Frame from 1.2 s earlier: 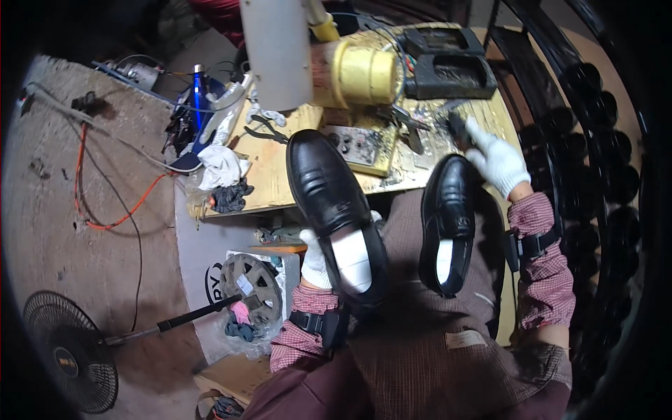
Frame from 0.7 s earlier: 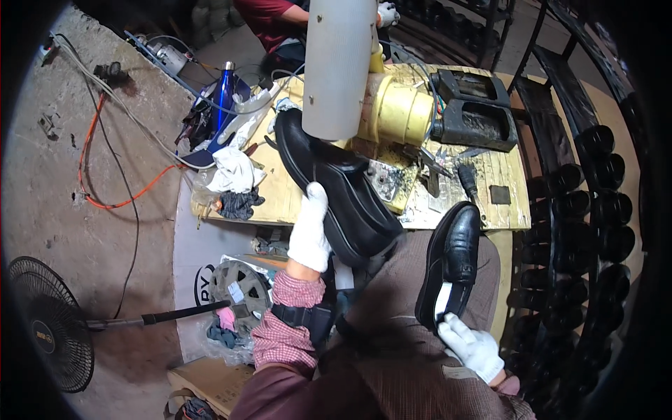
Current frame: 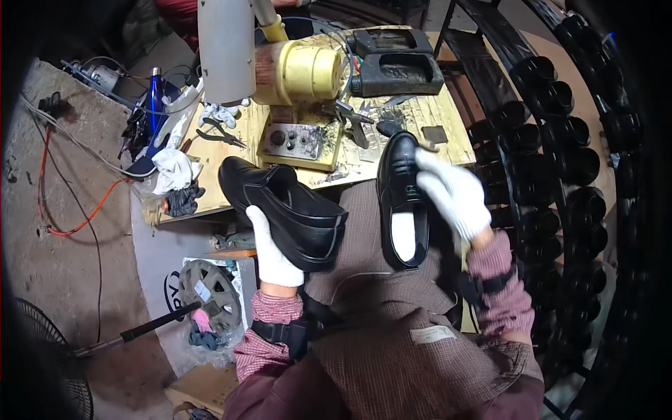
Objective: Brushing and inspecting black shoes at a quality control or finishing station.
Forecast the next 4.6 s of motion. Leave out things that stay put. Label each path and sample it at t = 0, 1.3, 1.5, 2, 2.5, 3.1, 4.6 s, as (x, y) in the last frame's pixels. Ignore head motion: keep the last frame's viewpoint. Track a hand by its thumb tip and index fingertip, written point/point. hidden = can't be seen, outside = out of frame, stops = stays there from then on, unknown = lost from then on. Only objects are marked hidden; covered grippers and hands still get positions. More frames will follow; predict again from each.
black leather loafer: (281, 210) (289, 204) (268, 189) (236, 176) (355, 230) (271, 180) (455, 153)
black leather loafer: (403, 199) (403, 199) (403, 199) (403, 199) (433, 182) (375, 217) (496, 211)
small black brush: (393, 129) (360, 228) (425, 110) (401, 129) stops
left hand: (246, 205)/(277, 182) (283, 199)/(276, 183) (253, 187)/(281, 166) (214, 191)/(245, 166) (325, 227)/(345, 222) (285, 190)/(310, 177) (438, 133)/(471, 151)
right hand: (420, 192)/(417, 172) (370, 239)/(374, 210) (436, 137)/(441, 127) (424, 269)/(423, 230) (423, 284)/(431, 261) (385, 292)/(366, 266) (460, 362)/(474, 341)

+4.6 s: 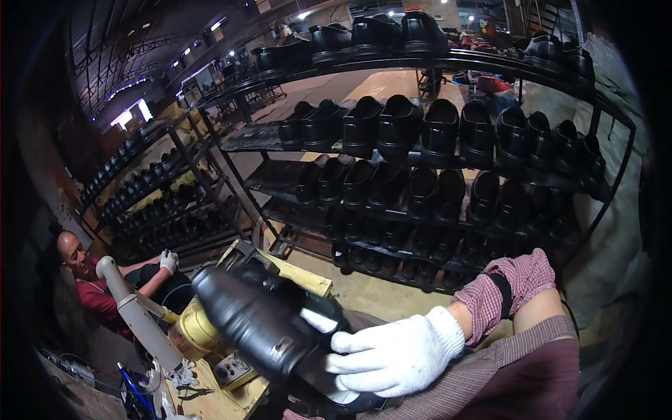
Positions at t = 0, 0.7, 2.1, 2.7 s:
black leather loafer: (299, 299) (339, 353) (470, 36) hidden
black leather loafer: (268, 331) (375, 313) (507, 41) hidden
pair of black shoes: (399, 34) (399, 34) (394, 37) (325, 212)
left hand: (287, 298)/(317, 281) (297, 324)/(323, 306) (256, 341)/(288, 315) (265, 373)/(294, 333)
right hand: (372, 387)/(350, 374) (360, 387)/(327, 347) (360, 42)/(377, 20) (356, 291)/(345, 279)

